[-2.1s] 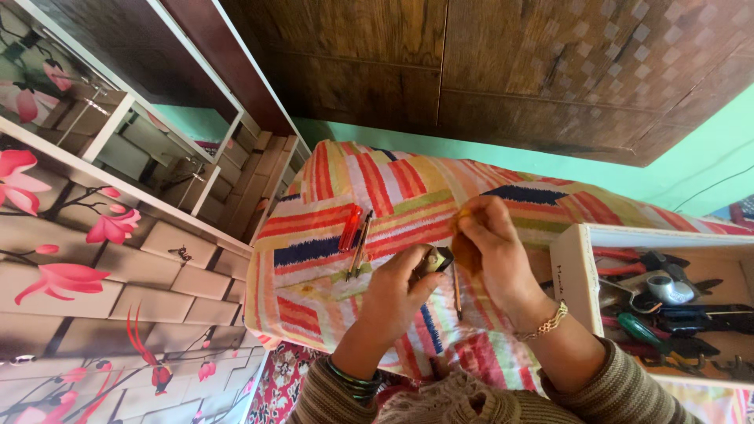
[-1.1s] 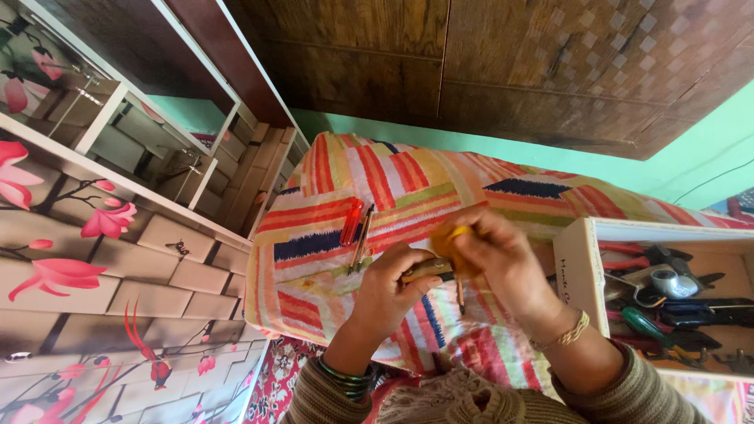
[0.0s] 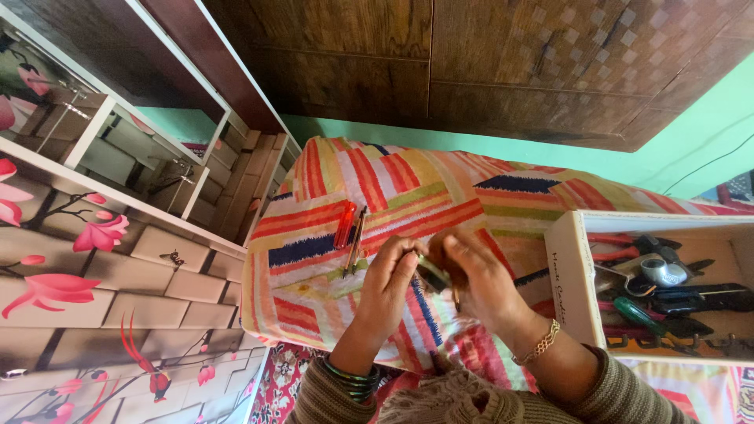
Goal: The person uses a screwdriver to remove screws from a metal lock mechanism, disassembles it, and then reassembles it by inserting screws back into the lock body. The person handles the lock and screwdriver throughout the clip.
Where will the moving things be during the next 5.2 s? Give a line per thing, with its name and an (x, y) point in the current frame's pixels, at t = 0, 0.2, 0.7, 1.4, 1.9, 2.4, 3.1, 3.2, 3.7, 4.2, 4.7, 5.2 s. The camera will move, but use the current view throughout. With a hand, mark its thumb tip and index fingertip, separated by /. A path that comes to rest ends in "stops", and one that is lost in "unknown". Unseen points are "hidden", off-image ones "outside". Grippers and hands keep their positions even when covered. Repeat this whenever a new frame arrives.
small metal lock mechanism: (431, 272) (416, 276) (441, 279) (462, 286) (468, 264) (538, 259) (492, 283) (491, 289) (437, 308) (396, 319) (379, 330) (358, 347)
yellow-brown cloth rag: (445, 258) (415, 252) (446, 263) (466, 254) (479, 259) (555, 266) (510, 268) (508, 272) (472, 297) (431, 327) (417, 344) (366, 347)
left hand: (414, 255)/(421, 250) (402, 249)/(420, 249) (437, 268)/(434, 258) (454, 274)/(454, 265) (458, 251)/(453, 244) (550, 282)/(538, 259) (509, 288)/(500, 275) (504, 296)/(496, 280) (445, 314)/(439, 296) (402, 331)/(398, 320) (386, 342)/(385, 325) (380, 352)/(364, 335)
right hand: (453, 240)/(435, 240) (437, 258)/(418, 235) (450, 257)/(448, 247) (468, 252)/(467, 242) (472, 269)/(461, 243) (564, 241)/(551, 239) (524, 273)/(513, 260) (521, 273)/(504, 267) (468, 302)/(459, 294) (412, 334)/(420, 323) (402, 345)/(404, 336) (382, 353)/(374, 330)

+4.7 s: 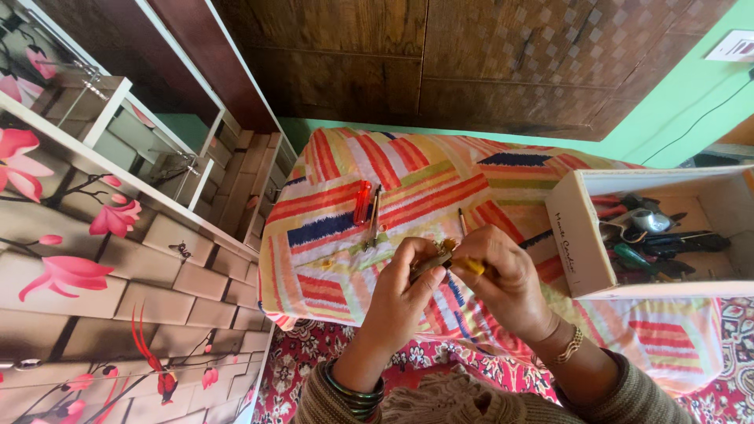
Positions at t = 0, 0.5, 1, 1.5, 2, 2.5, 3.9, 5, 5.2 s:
small metal lock mechanism: (431, 260) (411, 281) (416, 284) (406, 283) (398, 271) (394, 265) (422, 272) (443, 278) (476, 263)
yellow-brown cloth rag: (470, 265) (424, 272) (451, 277) (398, 258) (426, 256) (409, 255) hidden (486, 266) (506, 268)
left hand: (440, 268)/(436, 257) (432, 283)/(416, 268) (428, 294)/(421, 269) (413, 285)/(398, 250) (399, 269)/(397, 254) (390, 263)/(393, 251) (409, 273)/(417, 265) (440, 280)/(446, 254) (476, 276)/(482, 247)
right hand: (454, 271)/(458, 258) (441, 273)/(429, 257) (456, 248)/(449, 245) (421, 276)/(413, 264) (436, 248)/(439, 245) (415, 289)/(406, 277) (431, 255)/(417, 254) (491, 253)/(482, 246) (503, 272)/(498, 259)

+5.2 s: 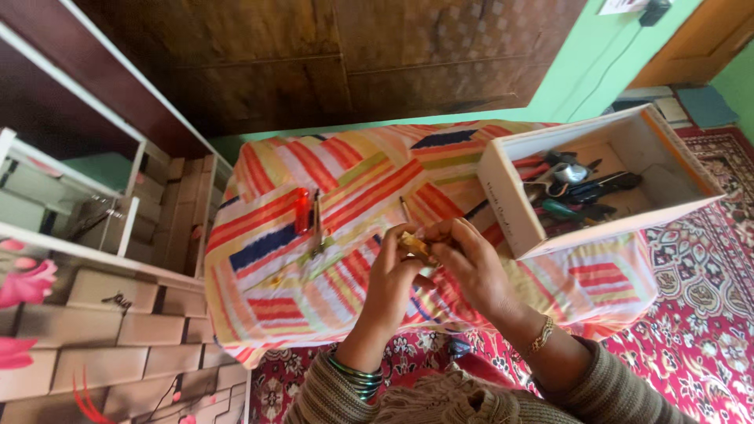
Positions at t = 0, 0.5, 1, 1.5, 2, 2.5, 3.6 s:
small metal lock mechanism: (415, 246) (526, 193) (556, 164) hidden hidden hidden hidden
yellow-brown cloth rag: (441, 245) (552, 197) hidden hidden hidden hidden (419, 217)
left hand: (416, 259)/(418, 229) (537, 206)/(528, 176) (588, 190)/(576, 162) (448, 180)/(449, 167) (365, 232)/(366, 224) (298, 226)/(291, 225) (321, 237)/(314, 244)
right hand: (439, 249)/(432, 237) (539, 202)/(541, 179) (584, 160)/(584, 156) (501, 151)/(497, 141) (405, 210)/(414, 210) (403, 219)/(410, 212) (413, 208)/(412, 208)

